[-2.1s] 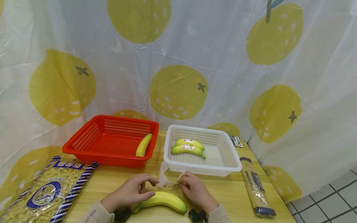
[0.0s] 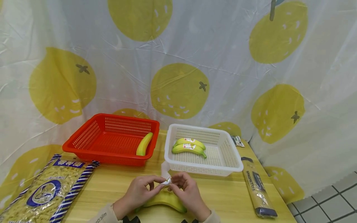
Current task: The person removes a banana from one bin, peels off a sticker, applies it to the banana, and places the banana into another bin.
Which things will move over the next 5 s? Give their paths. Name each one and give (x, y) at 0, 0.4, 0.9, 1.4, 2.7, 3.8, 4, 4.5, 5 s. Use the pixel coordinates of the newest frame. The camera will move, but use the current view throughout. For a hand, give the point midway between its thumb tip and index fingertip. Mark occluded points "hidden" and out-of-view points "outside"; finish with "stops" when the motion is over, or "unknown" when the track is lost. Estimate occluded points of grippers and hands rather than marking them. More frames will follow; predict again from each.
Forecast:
translucent sticker backing strip: (165, 172) (167, 173) (169, 174) (170, 173) (168, 174) (165, 175) (165, 175) (165, 179) (165, 182)

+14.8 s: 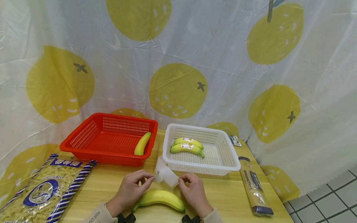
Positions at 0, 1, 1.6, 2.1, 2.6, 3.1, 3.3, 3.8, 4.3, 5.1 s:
white printed fruit sticker: (159, 174) (161, 177) (163, 178) (165, 188) (165, 189) (164, 192) (163, 194) stops
translucent sticker backing strip: (168, 177) (167, 180) (160, 176) stops
left hand: (150, 180) (151, 182) (152, 184) (154, 191) (155, 191) (154, 191) (154, 192) stops
right hand: (175, 181) (173, 182) (171, 180) (171, 182) (167, 187) (165, 190) (165, 191) (164, 196) stops

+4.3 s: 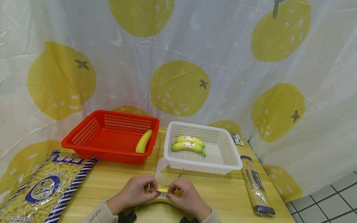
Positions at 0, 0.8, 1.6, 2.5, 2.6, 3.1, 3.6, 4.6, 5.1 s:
yellow banana with green tips: (162, 196) (162, 196) (162, 196) (162, 196) (162, 196) (163, 195) (163, 195) (166, 197) (182, 199)
white printed fruit sticker: (163, 195) (163, 194) (162, 195) (162, 194) (162, 194) (162, 193) (165, 194) (166, 195) (186, 197)
left hand: (153, 193) (154, 193) (157, 195) (157, 193) (157, 193) (157, 193) (156, 195) (156, 200) (159, 168)
right hand: (164, 196) (164, 195) (161, 197) (161, 194) (161, 194) (162, 194) (164, 197) (167, 199) (188, 200)

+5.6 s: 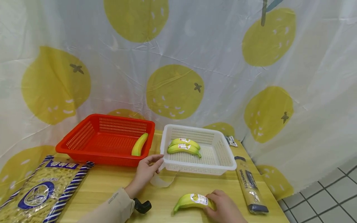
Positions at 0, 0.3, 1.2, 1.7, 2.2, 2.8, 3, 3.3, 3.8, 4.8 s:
yellow banana with green tips: (194, 200) (196, 185) (183, 150) (182, 153) (182, 154) (191, 152) stops
white printed fruit sticker: (199, 199) (202, 185) (185, 147) (184, 153) stops
left hand: (160, 159) (159, 159) (160, 160) (160, 160) (161, 161) (145, 143) (133, 131) (129, 129) (132, 143) (130, 150)
right hand: (201, 205) (203, 189) (190, 151) (190, 154) (187, 156) (159, 146) (148, 151) (140, 157) stops

